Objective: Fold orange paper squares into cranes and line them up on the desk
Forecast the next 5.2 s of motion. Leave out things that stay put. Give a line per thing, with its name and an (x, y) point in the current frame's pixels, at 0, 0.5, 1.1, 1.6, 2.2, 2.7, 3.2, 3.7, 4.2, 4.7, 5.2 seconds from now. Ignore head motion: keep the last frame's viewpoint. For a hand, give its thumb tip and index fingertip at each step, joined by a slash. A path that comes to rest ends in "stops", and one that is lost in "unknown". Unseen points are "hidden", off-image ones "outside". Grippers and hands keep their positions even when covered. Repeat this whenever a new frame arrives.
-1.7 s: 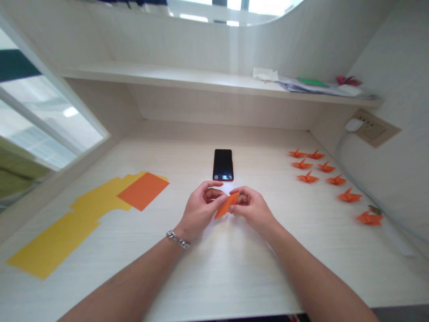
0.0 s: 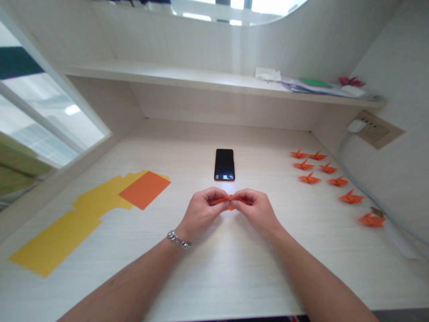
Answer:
partly folded orange paper crane: (231, 202) (232, 210) (232, 209) (232, 209) (229, 208) (229, 206) (229, 207) (230, 206) (229, 190) (229, 204) (231, 207)
left hand: (233, 203)/(231, 200) (230, 207)/(232, 204) (229, 205)/(231, 203) (230, 206)/(232, 204) (232, 202)/(230, 200) (230, 201)/(226, 195) (230, 202)/(226, 193) (229, 200)/(224, 193) (227, 195)/(226, 191) (230, 199)/(231, 195) (231, 205)/(232, 203)
right hand: (232, 203)/(231, 200) (233, 207)/(231, 203) (232, 205)/(231, 202) (232, 205)/(231, 203) (232, 205)/(229, 203) (231, 204)/(235, 198) (232, 203)/(234, 197) (235, 202)/(236, 196) (231, 196)/(225, 192) (232, 202)/(229, 204) (232, 205)/(230, 202)

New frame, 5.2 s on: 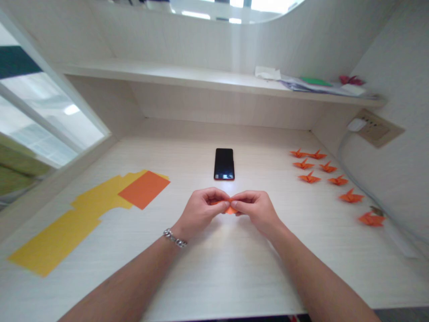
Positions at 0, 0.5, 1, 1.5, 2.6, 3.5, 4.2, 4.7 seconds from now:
partly folded orange paper crane: (231, 207) (231, 206) (231, 207) (231, 206) (230, 206) (230, 210) (229, 198) (231, 194)
right hand: (232, 204)/(230, 201) (233, 202)/(231, 200) (233, 204)/(230, 203) (235, 205)/(231, 202) (234, 202)/(231, 204) (233, 205)/(232, 196) (234, 200)/(233, 193) (235, 198)/(235, 191)

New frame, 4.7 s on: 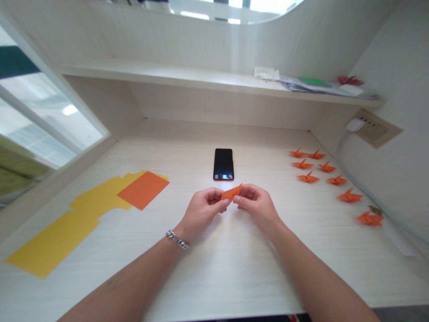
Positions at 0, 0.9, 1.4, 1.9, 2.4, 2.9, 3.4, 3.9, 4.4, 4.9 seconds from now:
partly folded orange paper crane: (231, 194) (232, 207) (233, 209) (231, 206) (231, 209) (229, 211) (235, 193) (230, 191) stops
left hand: (232, 201)/(231, 201) (232, 205)/(232, 203) (231, 207)/(233, 206) (230, 203)/(230, 201) (231, 204)/(227, 198) (229, 206)/(226, 199) (230, 197)/(227, 192) (229, 196)/(227, 194) stops
right hand: (234, 198)/(235, 191) (233, 204)/(231, 203) (234, 203)/(232, 203) (235, 205)/(231, 204) (233, 205)/(236, 201) (232, 207)/(231, 206) (240, 191)/(238, 193) (236, 195)/(234, 191) stops

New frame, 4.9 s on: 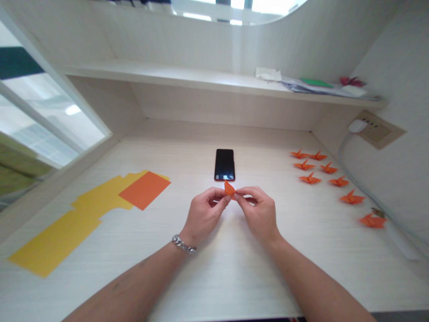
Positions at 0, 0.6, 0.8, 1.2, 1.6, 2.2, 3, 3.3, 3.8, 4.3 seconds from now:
left hand: (232, 200)/(232, 197) (231, 200)/(232, 197) (231, 200)/(233, 197) (230, 201)/(236, 197) (233, 204)/(243, 196) (235, 208)/(240, 199) (231, 201)/(235, 195) (228, 199)/(234, 194) (229, 198)/(231, 195) (229, 197)/(225, 187)

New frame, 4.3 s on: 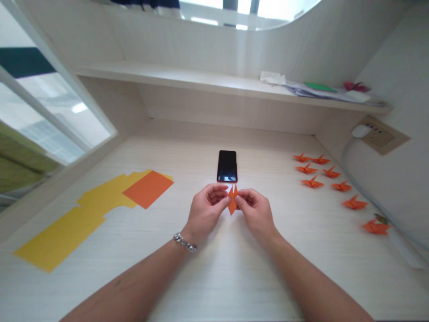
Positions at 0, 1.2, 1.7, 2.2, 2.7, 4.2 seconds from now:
partly folded orange paper crane: (233, 199) (233, 213) (233, 214) (235, 214) (233, 207) (234, 195)
left hand: (232, 199)/(228, 188) (239, 206)/(240, 208) (240, 206)/(240, 211) (239, 209)/(239, 211) (236, 203)/(235, 204) (235, 200)/(230, 197)
right hand: (236, 198)/(234, 196) (235, 201)/(235, 200) (236, 201)/(237, 203) (239, 196)/(239, 200) (234, 200)/(234, 202) (238, 197)/(245, 191)

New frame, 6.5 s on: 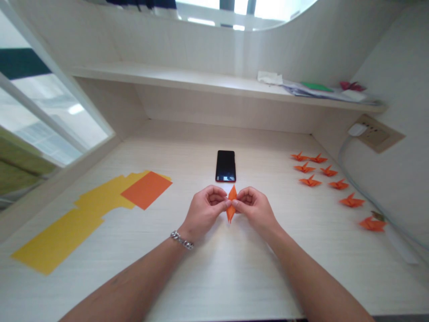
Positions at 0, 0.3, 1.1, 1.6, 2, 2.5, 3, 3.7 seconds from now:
partly folded orange paper crane: (231, 204) (231, 203) (232, 194) (232, 203) (232, 210) (232, 210) (232, 214) (233, 203)
left hand: (233, 203)/(226, 197) (232, 201)/(224, 195) (231, 200)/(229, 192) (233, 202)/(234, 199) (230, 206)/(233, 204) (233, 204)/(232, 200) (234, 207)/(230, 204) (235, 206)/(235, 207)

